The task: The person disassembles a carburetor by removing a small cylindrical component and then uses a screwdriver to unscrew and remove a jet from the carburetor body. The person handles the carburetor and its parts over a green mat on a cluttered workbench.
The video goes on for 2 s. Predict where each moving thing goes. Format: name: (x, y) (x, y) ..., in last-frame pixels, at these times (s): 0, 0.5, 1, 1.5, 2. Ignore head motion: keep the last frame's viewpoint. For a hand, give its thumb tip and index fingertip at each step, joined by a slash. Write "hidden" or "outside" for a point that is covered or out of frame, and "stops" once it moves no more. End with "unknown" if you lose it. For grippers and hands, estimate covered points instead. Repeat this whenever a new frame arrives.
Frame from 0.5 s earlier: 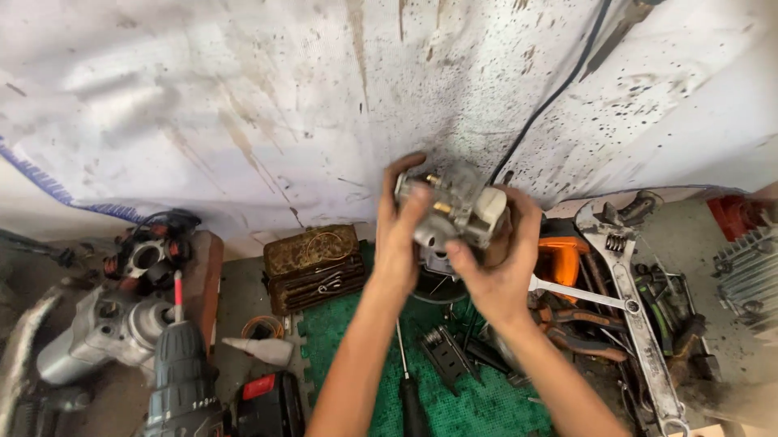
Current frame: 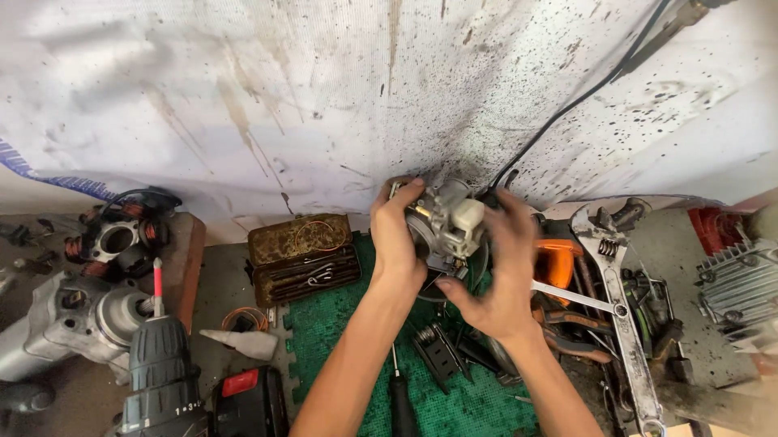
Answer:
left hand: (413, 185)/(419, 176) (410, 181)/(407, 179) (415, 181)/(420, 175) (399, 181)/(402, 175) (399, 180)/(400, 177)
right hand: (439, 271)/(512, 217) (439, 273)/(494, 223) (506, 268)/(496, 217) (476, 256)/(466, 249) (464, 249)/(464, 261)

